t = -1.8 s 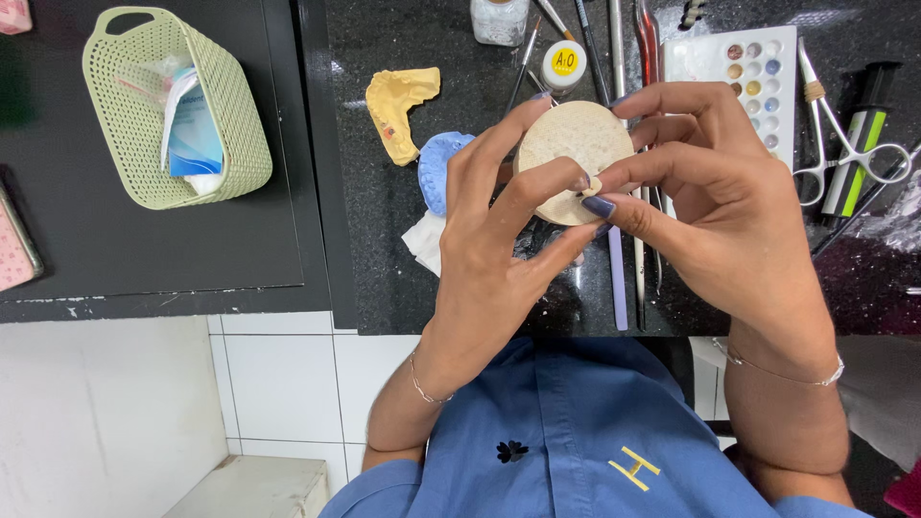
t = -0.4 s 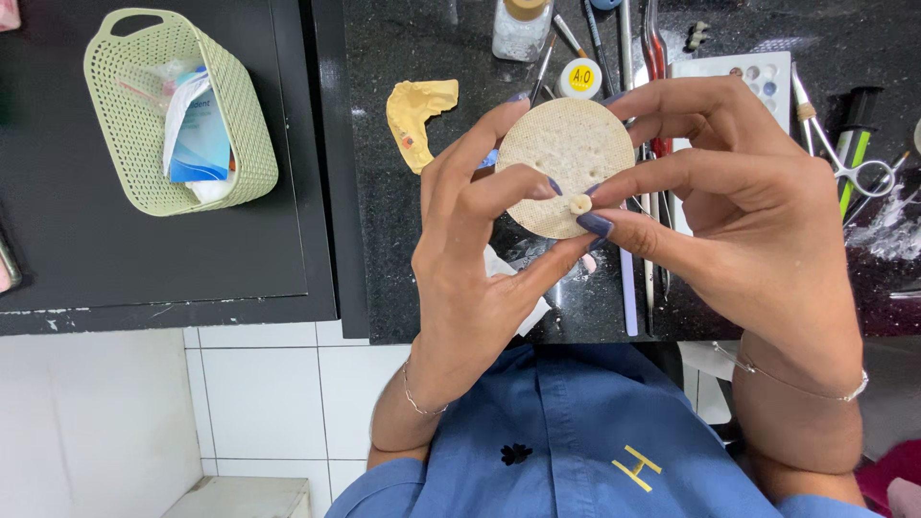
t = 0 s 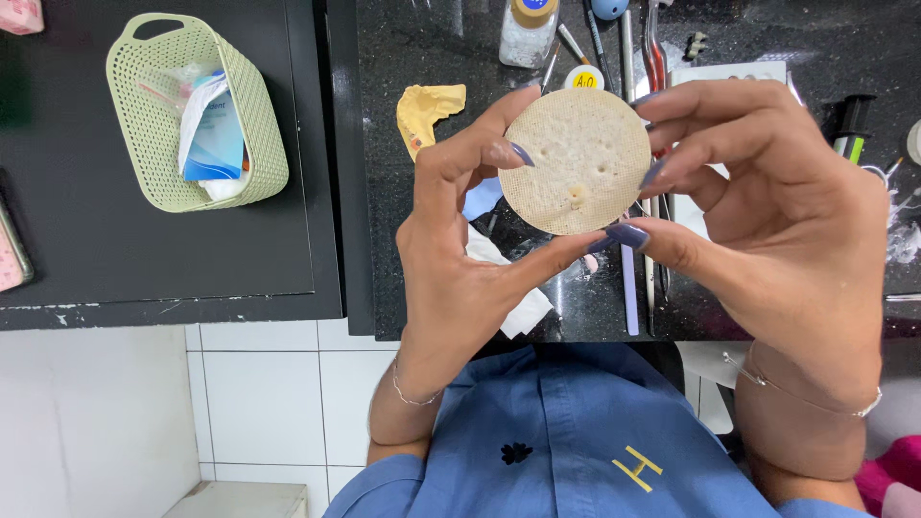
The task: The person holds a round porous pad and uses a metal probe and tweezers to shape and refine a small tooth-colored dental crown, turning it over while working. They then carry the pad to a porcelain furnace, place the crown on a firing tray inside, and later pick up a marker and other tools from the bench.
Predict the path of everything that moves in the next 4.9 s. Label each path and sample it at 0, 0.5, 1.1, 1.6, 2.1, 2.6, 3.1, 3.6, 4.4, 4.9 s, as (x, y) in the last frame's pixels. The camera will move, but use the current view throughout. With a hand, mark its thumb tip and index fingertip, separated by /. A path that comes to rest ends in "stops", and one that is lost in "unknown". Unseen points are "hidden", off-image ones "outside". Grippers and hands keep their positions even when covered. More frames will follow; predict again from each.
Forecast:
round porous firing pad: (574, 161) (594, 193) (729, 279) outside outside outside hidden hidden hidden hidden
small tooth-colored dental crown: (576, 196) (596, 204) (682, 214) (775, 234) outside outside outside outside outside outside
left hand: (601, 239)/(508, 168) (619, 256)/(517, 155) (685, 256)/(603, 201) (769, 265)/(727, 195) (917, 258)/(912, 156) outside outside unknown
right hand: (630, 227)/(661, 166) (643, 235)/(672, 153) (629, 272)/(745, 132) (709, 265)/(864, 169) outside outside outside unknown

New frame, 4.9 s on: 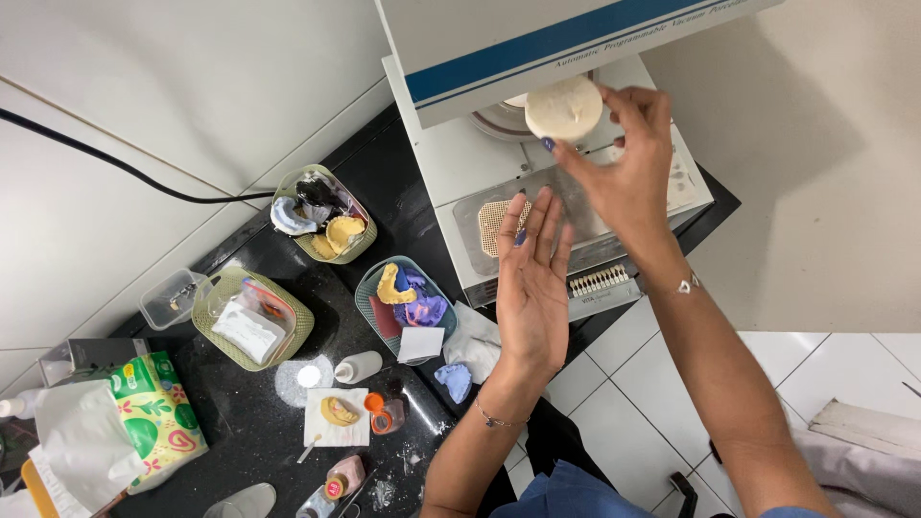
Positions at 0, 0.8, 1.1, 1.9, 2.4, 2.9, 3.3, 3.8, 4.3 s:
round porous firing pad: (563, 108) (526, 94) stops
left hand: (520, 240)/(522, 195) (511, 297)/(495, 247) (501, 307)/(483, 261) (509, 320)/(487, 278) (533, 361)/(510, 344) (549, 374)/(543, 358) (554, 362)/(549, 346) (546, 382)/(519, 353) (541, 390)/(519, 353)
right hand: (557, 151)/(595, 90) (533, 84)/(567, 37) (540, 77)/(571, 41) (554, 99)/(571, 62) (577, 323)/(571, 315) (550, 295)/(564, 286) (531, 296)/(546, 286) (522, 303)/(524, 255) (518, 296)/(517, 268)

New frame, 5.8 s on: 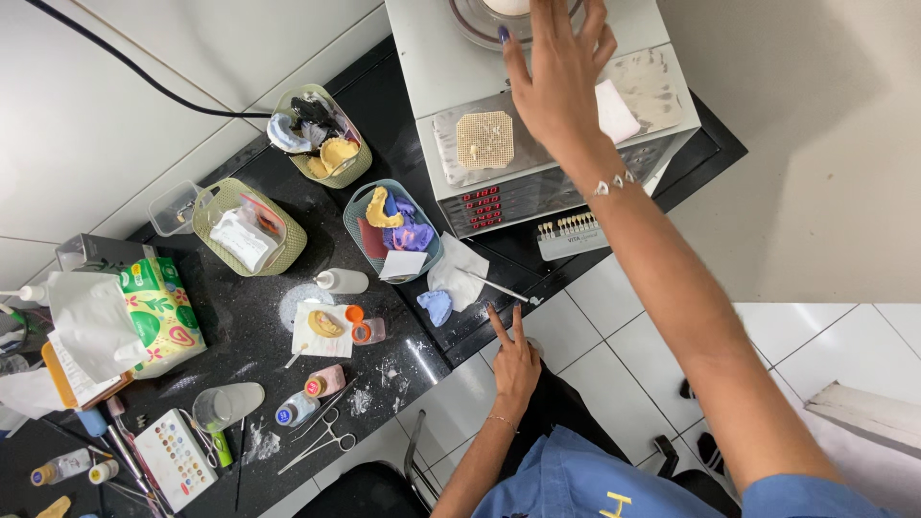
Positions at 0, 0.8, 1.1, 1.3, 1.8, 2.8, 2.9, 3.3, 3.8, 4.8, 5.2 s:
left hand: (531, 339)/(513, 291) (523, 353)/(502, 306) (521, 360)/(500, 314) (520, 362)/(499, 317) (520, 364)/(498, 318) (521, 360)/(498, 311) (521, 361)/(499, 311) (522, 359)/(505, 309) (518, 367)/(513, 341) (252, 402)/(177, 422) (208, 430)/(113, 471)
right hand: (512, 47)/outside (555, 174)/(571, 185) (553, 192)/(570, 196) (554, 198)/(573, 202) (556, 198)/(573, 205) (584, 222)/(601, 228) (579, 228)/(596, 231) (508, 240)/(518, 218) (479, 287)/(480, 263) (488, 286)/(474, 268) (500, 288)/(487, 273)

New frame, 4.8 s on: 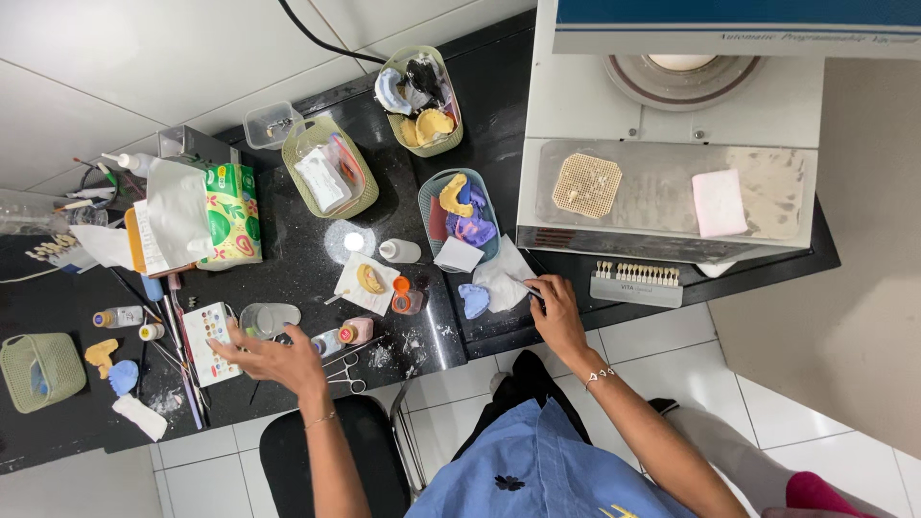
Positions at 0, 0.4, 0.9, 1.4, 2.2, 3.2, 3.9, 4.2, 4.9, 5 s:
curved metal tweezers: (350, 350) (350, 350) (350, 350) (350, 350) (352, 347) (476, 330) (598, 289) (579, 280) (574, 271) (573, 270)
left hand: (286, 318)/(222, 315) (244, 328)/(161, 336) (182, 401)/(102, 447) (291, 362)/(285, 374) (372, 338)/(364, 323) (496, 358)/(513, 346) (537, 327)/(554, 318) (512, 394)/(534, 380) (506, 392)/(521, 384) (506, 393)/(522, 385)
right hand: (527, 292)/(520, 271) (537, 297)/(531, 280) (574, 323)/(569, 308) (566, 316)/(560, 305) (553, 336)/(550, 326) (525, 373)/(507, 328) (588, 326)/(572, 326) (576, 294)/(551, 302) (568, 281)/(551, 299) (567, 284)/(550, 301)

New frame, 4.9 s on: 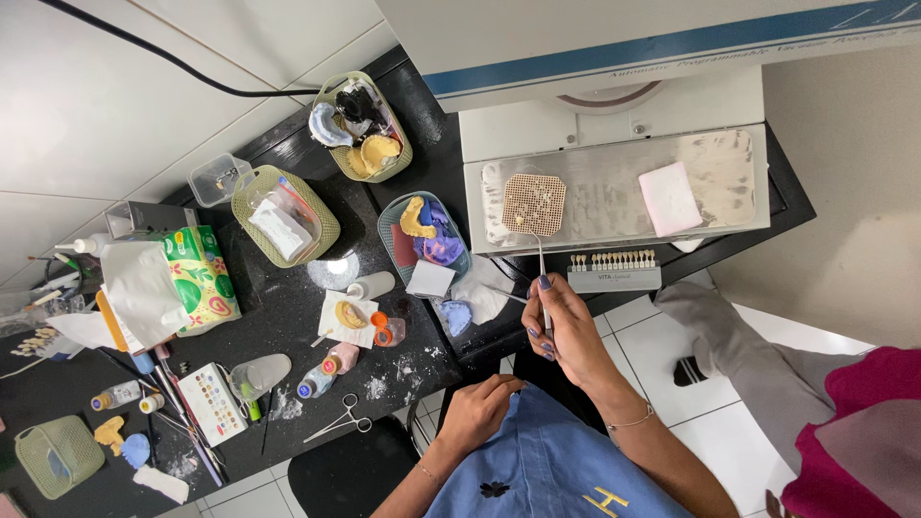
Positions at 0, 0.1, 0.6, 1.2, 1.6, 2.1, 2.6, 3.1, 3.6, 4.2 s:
curved metal tweezers: (543, 281) (542, 280) (539, 291) (707, 271) (699, 246) (624, 251) (545, 302) (549, 289) stops
pale pink rectangular pad: (669, 199) (669, 199) (669, 199) (669, 199) (665, 198) (587, 209) (573, 230) stops
left hand: (507, 395)/(520, 385) (508, 396)/(521, 386) (510, 399)/(522, 390) (506, 395)/(520, 389) (505, 399)/(519, 390) (508, 403)/(519, 396) (506, 405)/(518, 398) stops
right hand: (545, 281)/(532, 301) (545, 284)/(531, 304) (542, 294)/(529, 314) (697, 288)/(701, 270) (696, 263)/(700, 258) (624, 262)/(632, 253) (552, 304)/(530, 304) (553, 288)/(536, 287) stops

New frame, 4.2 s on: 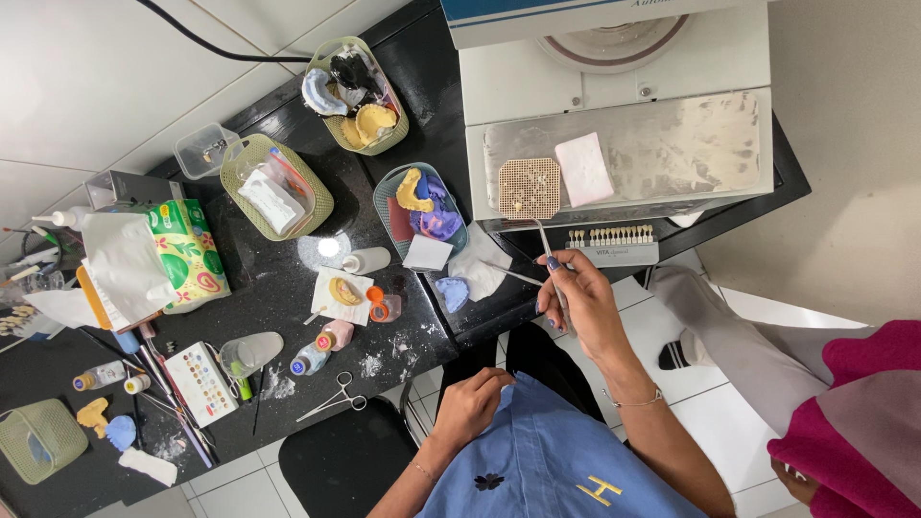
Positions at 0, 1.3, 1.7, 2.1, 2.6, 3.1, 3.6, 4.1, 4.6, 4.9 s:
curved metal tweezers: (551, 262) (552, 265) (566, 260) (609, 237) (611, 240) (659, 247) (637, 207) (607, 214) (581, 215) (587, 217)
honeycomb firing tray: (530, 189) (532, 196) (542, 190) (591, 162) (589, 166) (586, 166) (587, 166) (559, 170) (532, 174) (527, 172)
pale pink rectangular pad: (584, 170) (584, 170) (584, 170) (584, 170) (584, 170) (584, 170) (588, 199) (556, 202) (527, 206) (521, 204)
right hand: (554, 264)/(539, 265) (555, 268)/(541, 269) (570, 266)/(556, 265) (611, 239)/(599, 239) (615, 242)/(598, 242) (656, 249)/(644, 235) (639, 206)/(636, 201) (609, 212)/(604, 211) (583, 216)/(580, 211) (592, 220)/(587, 215)

